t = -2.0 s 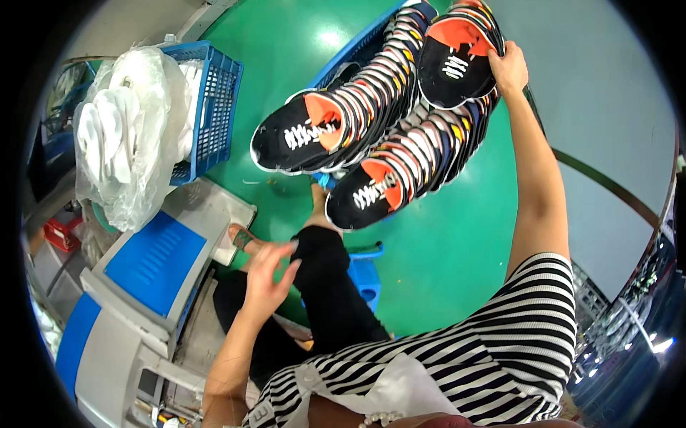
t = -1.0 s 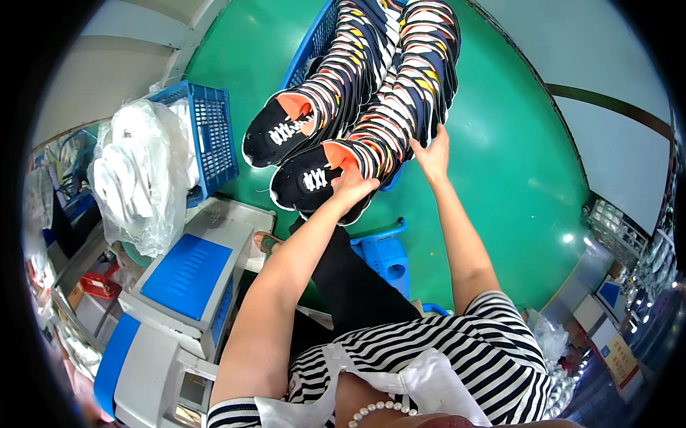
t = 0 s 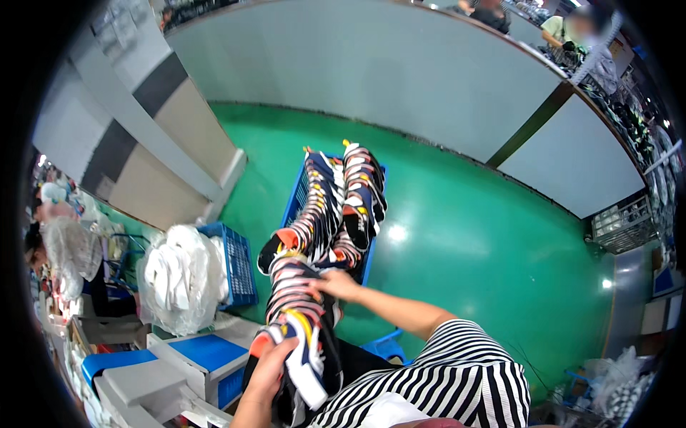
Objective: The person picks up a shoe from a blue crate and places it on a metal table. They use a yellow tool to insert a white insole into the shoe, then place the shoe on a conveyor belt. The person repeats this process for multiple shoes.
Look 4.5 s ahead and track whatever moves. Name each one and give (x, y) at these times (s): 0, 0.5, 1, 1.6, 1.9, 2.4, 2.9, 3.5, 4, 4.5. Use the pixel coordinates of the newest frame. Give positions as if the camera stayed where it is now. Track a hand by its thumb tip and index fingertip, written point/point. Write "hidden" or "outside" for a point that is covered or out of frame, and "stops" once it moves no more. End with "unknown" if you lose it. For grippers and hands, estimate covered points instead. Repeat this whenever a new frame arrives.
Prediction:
stack of nested black sneaker uppers: (298, 326) (292, 401) outside (291, 420) stops
left hand: (297, 343)/(297, 331) (276, 413)/(276, 400) outside outside outside outside outside/(225, 420) outside outside outside
right hand: (311, 284)/(320, 285) (273, 374)/(283, 363) (280, 392)/(274, 392) (237, 415)/(235, 413) outside/(229, 418) outside/(240, 426) (226, 413)/(231, 414) (236, 407)/(242, 408) (229, 420)/(233, 417) (220, 400)/(229, 402)

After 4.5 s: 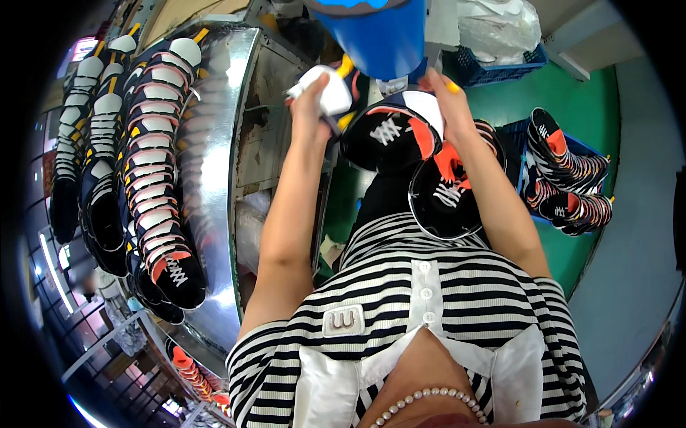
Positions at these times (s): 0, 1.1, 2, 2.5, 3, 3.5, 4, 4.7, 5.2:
stack of nested black sneaker uppers: (454, 184) (454, 184) (458, 169) (459, 168) (470, 166) stops
small bunch of black sneaker uppers: (373, 120) (343, 100) (183, 290) stops
small bunch of black sneaker uppers: hidden hidden hidden hidden (338, 185) (318, 144) (359, 101) (354, 155) (346, 94)
left hand: (326, 77)/(332, 74) (363, 70)/(365, 72) (159, 249)/(158, 259) (171, 249)/(162, 252) (346, 130)/(372, 126) (317, 124)/(324, 114) (379, 84)/(379, 76) (372, 137)/(368, 125) (370, 80)/(368, 71)
right hand: (430, 70)/(422, 81) (410, 64)/(410, 66) (469, 152)/(477, 127) (468, 132)/(477, 120) (358, 162)/(390, 104) (377, 118)/(384, 107) (404, 81)/(403, 84) (394, 102)/(393, 97) (405, 74)/(403, 79)

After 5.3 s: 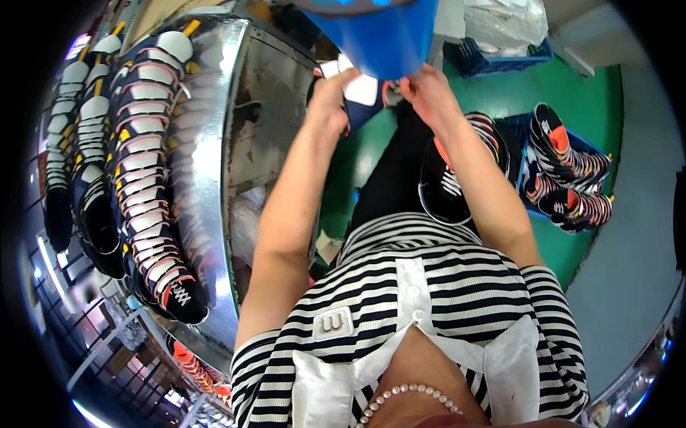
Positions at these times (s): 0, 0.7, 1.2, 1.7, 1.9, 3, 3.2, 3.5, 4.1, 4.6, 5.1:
stack of nested black sneaker uppers: (463, 166) (464, 163) (456, 158) (482, 157) (482, 157) (482, 157) (482, 157) (482, 157) (482, 157) (482, 152) (476, 137)
small bunch of black sneaker uppers: (352, 94) (197, 321) (185, 302) (197, 317) (197, 317) (197, 317) (197, 317) (197, 317) (197, 317) hidden hidden
small bunch of black sneaker uppers: hidden hidden hidden (357, 149) (367, 140) (374, 117) (352, 139) (327, 130) (347, 110) (201, 329) (197, 322)
left hand: (358, 69)/(363, 67) (195, 293)/(184, 293) (170, 273)/(173, 272) (358, 113)/(385, 114) (360, 125)/(374, 124) (331, 52)/(348, 51) (316, 121)/(320, 115) (360, 114)/(351, 100) (331, 64)/(350, 64) (201, 308)/(193, 307) (177, 296)/(174, 295)
right hand: (403, 63)/(400, 71) (478, 138)/(475, 119) (476, 116)/(482, 99) (373, 154)/(414, 89) (416, 102)/(419, 96) (415, 62)/(411, 71) (440, 81)/(436, 83) (385, 95)/(381, 94) (432, 67)/(435, 64) (481, 123)/(470, 100) (504, 96)/(523, 76)

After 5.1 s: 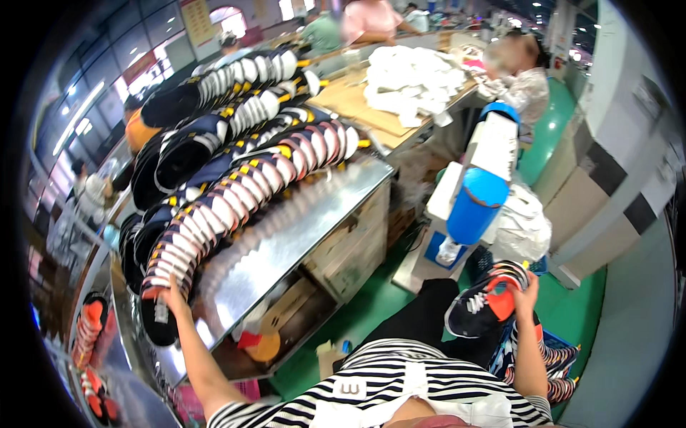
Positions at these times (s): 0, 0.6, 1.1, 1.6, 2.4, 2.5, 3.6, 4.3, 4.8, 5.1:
stack of nested black sneaker uppers: (490, 300) (473, 282) (495, 277) (456, 256) (476, 274) (468, 274) (460, 259) (437, 269) (446, 233) (449, 238)
left hand: (171, 275)/(166, 273) (479, 278)/(482, 281) (466, 274)/(470, 278) (449, 250)/(447, 251) (421, 261)/(417, 259) (427, 272)/(423, 269) (437, 242)/(438, 239) (435, 276)/(426, 262) (440, 247)/(434, 234) (438, 243)/(433, 233)
right hand: (511, 286)/(526, 273) (512, 287)/(518, 279) (516, 277)/(515, 275) (459, 256)/(456, 261) (497, 264)/(487, 271) (490, 263)/(481, 270) (459, 248)/(455, 255) (452, 256)/(445, 266) (461, 251)/(458, 253) (462, 248)/(458, 252)

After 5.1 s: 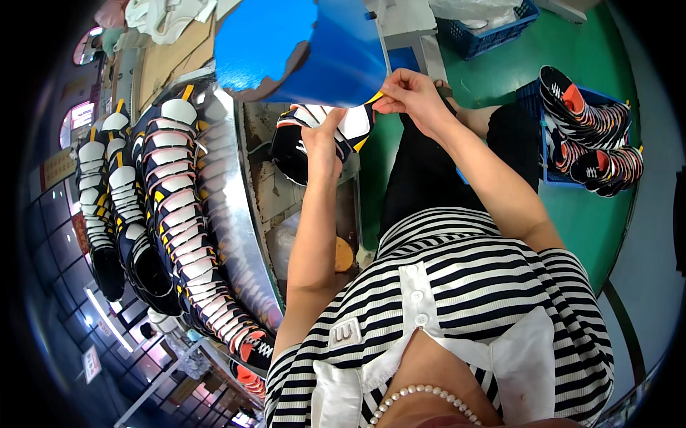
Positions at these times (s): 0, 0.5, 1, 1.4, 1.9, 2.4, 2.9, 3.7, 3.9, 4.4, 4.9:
stack of nested black sneaker uppers: (322, 137) (318, 166) (293, 368) (253, 334) hidden hidden hidden hidden hidden hidden hidden
stack of nested navy and white sneaker uppers: (609, 169) (609, 169) (609, 169) (609, 169) (609, 169) (620, 166) (611, 169) (476, 150) (450, 171) (465, 195) (472, 180)
small bunch of black sneaker uppers: hidden hidden hidden hidden hidden hidden hidden hidden hidden (375, 194) (391, 187)
left hand: (341, 106)/(330, 94) (291, 150)/(302, 137) (261, 346)/(269, 351) (236, 314)/(238, 308) (322, 243)/(308, 236) (570, 126)/(575, 112) (607, 170)/(595, 164) (513, 145)/(503, 139) (478, 150)/(479, 143) (422, 204)/(431, 185) (445, 211)/(440, 181)
right hand: (381, 82)/(381, 89) (400, 65)/(396, 67) (379, 151)/(382, 153) (419, 152)/(423, 151) (490, 137)/(488, 138) (599, 166)/(621, 181) (633, 172)/(630, 186) (500, 130)/(489, 139) (483, 131)/(486, 135) (462, 124)/(464, 97) (454, 132)/(446, 128)

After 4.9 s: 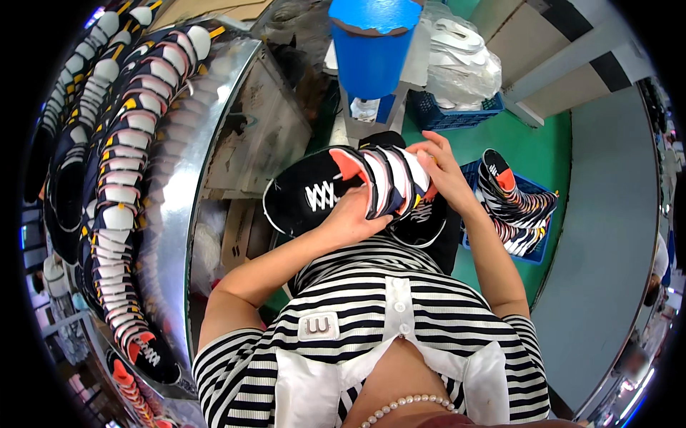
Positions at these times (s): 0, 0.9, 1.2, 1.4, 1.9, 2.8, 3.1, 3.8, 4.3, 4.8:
stack of nested navy and white sneaker uppers: (423, 214) (423, 214) (423, 214) (423, 214) (423, 214) (423, 214) (423, 214) (423, 214) (423, 214) (430, 179)
small bunch of black sneaker uppers: (348, 187) (301, 156) (328, 141) (341, 136) (325, 158) (322, 132) (340, 142) (308, 154) (300, 130) (246, 173)
left hand: (392, 219)/(393, 193) (317, 134)/(322, 134) (346, 126)/(349, 129) (349, 113)/(352, 116) (313, 133)/(300, 125) (348, 116)/(345, 113) (338, 96)/(345, 97) (354, 143)/(342, 132) (345, 111)/(341, 107) (258, 134)/(255, 129)
right hand: (418, 155)/(410, 154) (337, 134)/(346, 122) (367, 117)/(368, 120) (372, 109)/(375, 112) (422, 121)/(412, 126) (373, 112)/(372, 116) (377, 100)/(376, 107) (381, 107)/(373, 116) (379, 106)/(379, 107) (418, 159)/(420, 142)

